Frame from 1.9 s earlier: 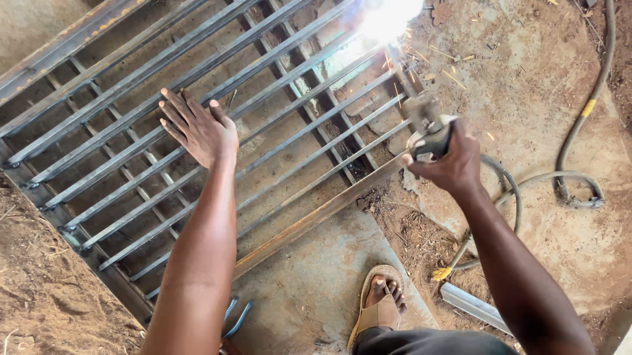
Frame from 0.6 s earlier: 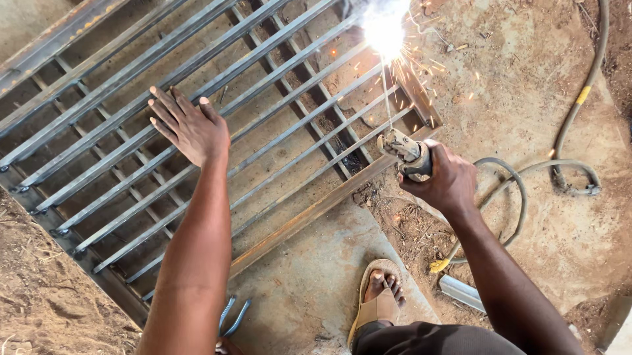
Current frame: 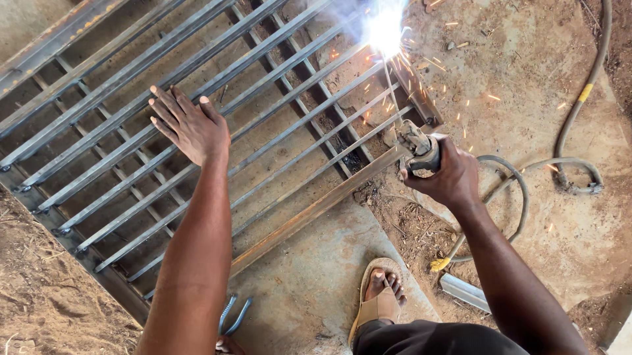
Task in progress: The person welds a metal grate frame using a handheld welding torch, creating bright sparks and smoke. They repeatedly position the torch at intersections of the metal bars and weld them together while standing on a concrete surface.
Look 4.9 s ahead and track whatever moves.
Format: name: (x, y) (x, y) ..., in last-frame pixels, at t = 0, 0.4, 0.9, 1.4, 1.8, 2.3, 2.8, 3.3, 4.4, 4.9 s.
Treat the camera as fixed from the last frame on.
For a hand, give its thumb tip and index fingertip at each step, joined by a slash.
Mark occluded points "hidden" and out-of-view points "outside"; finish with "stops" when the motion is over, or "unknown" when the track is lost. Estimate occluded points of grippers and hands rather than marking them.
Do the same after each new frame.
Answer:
welding electrode holder with rod: (420, 150) (427, 146) (408, 174) (424, 166) (421, 170) (423, 171) (424, 172) (424, 169) (477, 160) (421, 134)
left hand: (201, 99)/(171, 87) (201, 99)/(170, 86) (198, 96)/(169, 85) (198, 95)/(167, 83) (199, 96)/(168, 84) (199, 99)/(170, 86) (200, 99)/(171, 87) (201, 97)/(171, 85) (213, 66)/(183, 54) unknown
right hand: (402, 173)/(430, 144) (407, 172)/(435, 138) (408, 196)/(424, 162) (417, 195)/(443, 162) (412, 196)/(438, 163) (411, 198)/(436, 167) (410, 198)/(437, 168) (411, 195)/(438, 166) (444, 177)/(462, 155) (377, 118)/(382, 88)

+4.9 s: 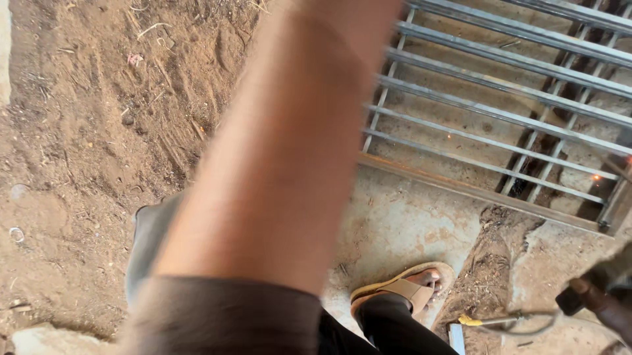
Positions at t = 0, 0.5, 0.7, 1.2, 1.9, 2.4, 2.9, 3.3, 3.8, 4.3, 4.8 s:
welding electrode holder with rod: (602, 281) (526, 18) outside outside outside outside outside outside outside outside outside
right hand: (594, 237)/(619, 226) (509, 6)/outside outside outside outside outside outside outside outside outside outside

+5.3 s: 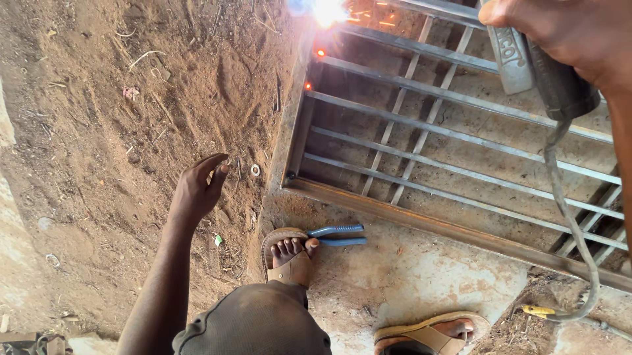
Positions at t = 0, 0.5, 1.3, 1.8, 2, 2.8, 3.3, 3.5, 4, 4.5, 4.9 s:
welding electrode holder with rod: (538, 41) (544, 41) (544, 36) (552, 8) outside outside outside outside outside outside outside
left hand: (226, 165)/(226, 156) (226, 167)/(224, 156) (357, 168)/(368, 137) (473, 117)/(465, 57) (473, 120)/(465, 60) (463, 121)/(459, 62) (461, 128)/(460, 68) (460, 129)/(460, 70) (459, 131)/(459, 74) (443, 124)/(458, 71) (458, 130)/(460, 73)
right hand: (488, 25)/(500, 23) (476, 22)/(491, 16) (467, 21)/(473, 19) (509, 0)/outside outside outside outside outside outside outside outside

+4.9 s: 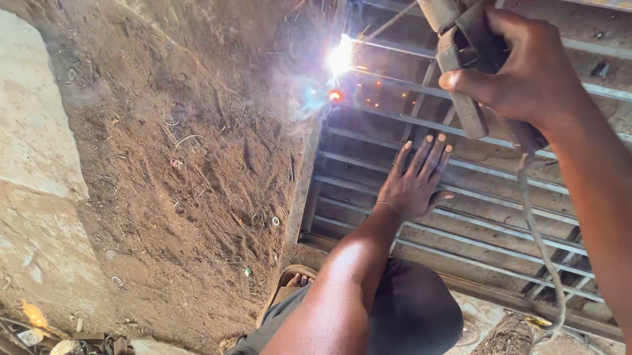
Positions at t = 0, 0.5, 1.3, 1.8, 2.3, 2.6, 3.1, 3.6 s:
welding electrode holder with rod: (476, 57) (470, 57) (471, 53) (463, 64) (510, 71) (498, 58) (490, 50) (488, 45)
left hand: (450, 194)/(448, 147) (449, 196)/(446, 149) (450, 195)/(446, 148) (451, 194)/(448, 148) (443, 208)/(450, 157) (443, 210)/(451, 161) stops
right hand: (448, 83)/(458, 48) (445, 85)/(457, 50) (446, 84)/(455, 47) (429, 93)/(443, 48) (464, 59)/(475, 50) (462, 55)/(477, 36) (450, 62)/(460, 38) (445, 58)/(460, 25)

